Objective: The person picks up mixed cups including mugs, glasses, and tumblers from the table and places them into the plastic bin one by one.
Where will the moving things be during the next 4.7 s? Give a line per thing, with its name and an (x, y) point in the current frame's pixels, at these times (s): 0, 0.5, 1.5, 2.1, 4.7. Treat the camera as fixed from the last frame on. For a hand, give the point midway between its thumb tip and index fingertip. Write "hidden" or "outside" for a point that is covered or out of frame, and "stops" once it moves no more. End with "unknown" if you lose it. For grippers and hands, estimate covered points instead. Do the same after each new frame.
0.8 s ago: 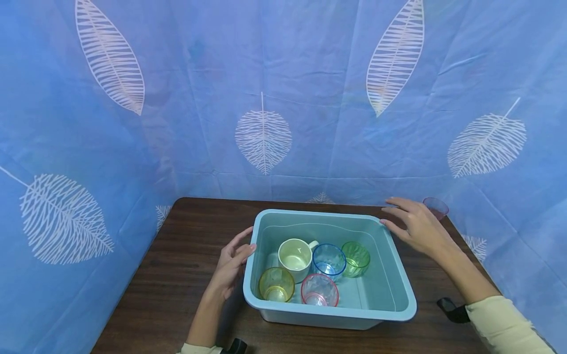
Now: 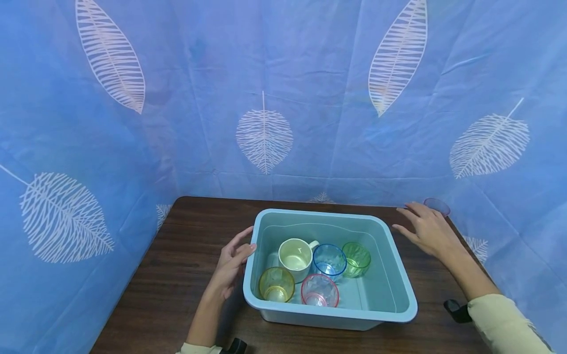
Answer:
right hand: (403, 218) (403, 217) (413, 211) (423, 212) unknown

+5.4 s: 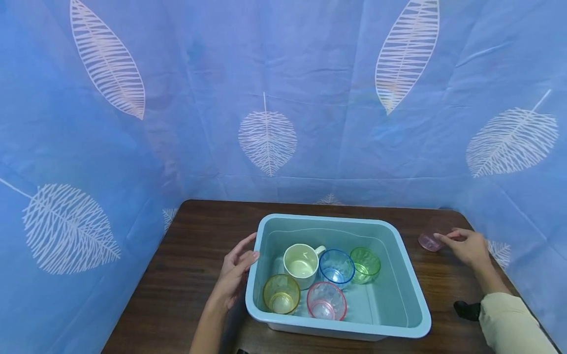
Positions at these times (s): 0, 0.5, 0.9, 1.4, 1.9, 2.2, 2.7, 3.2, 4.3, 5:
pale pink translucent cup: (435, 234) (433, 232) (432, 235) (432, 236) (432, 233) (433, 235) (433, 239) (429, 242) (424, 239) (422, 236)
right hand: (450, 237) (448, 237) (448, 239) (451, 228) (449, 226) (449, 227) (449, 229) (446, 233) (443, 229) (442, 227)

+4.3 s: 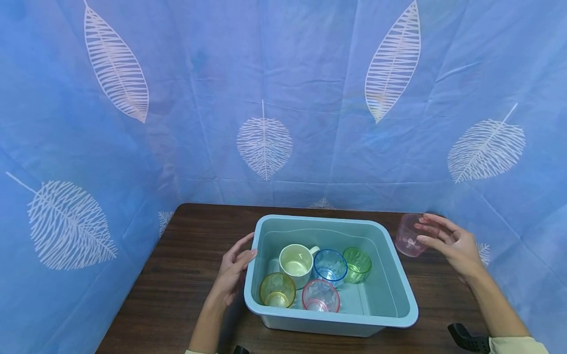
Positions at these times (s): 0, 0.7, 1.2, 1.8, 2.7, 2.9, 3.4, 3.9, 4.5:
pale pink translucent cup: (411, 235) (409, 232) (410, 231) (407, 232) (395, 234) (392, 235) (384, 235) (378, 238) (374, 243)
right hand: (427, 226) (427, 224) (429, 223) (426, 224) (414, 227) (413, 228) (404, 228) (397, 231) (394, 237)

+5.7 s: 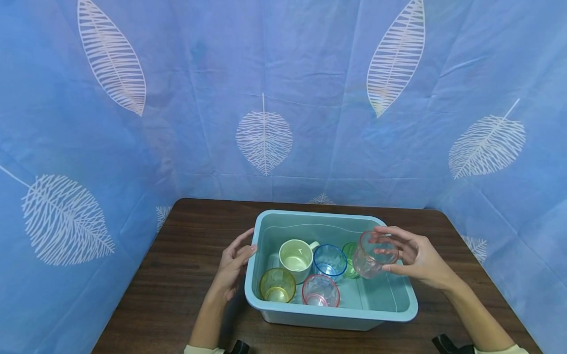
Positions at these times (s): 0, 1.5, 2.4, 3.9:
pale pink translucent cup: (373, 255) (371, 262) (370, 265) (359, 265)
right hand: (386, 248) (381, 255) (374, 260) (361, 263)

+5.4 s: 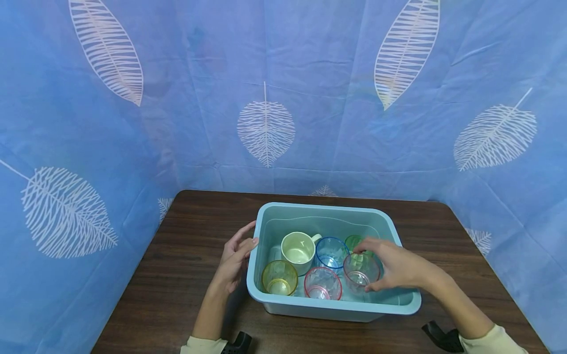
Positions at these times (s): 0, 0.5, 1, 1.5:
pale pink translucent cup: (362, 271) (359, 277) (357, 283) (357, 283)
right hand: (363, 271) (364, 276) (366, 262) (395, 236)

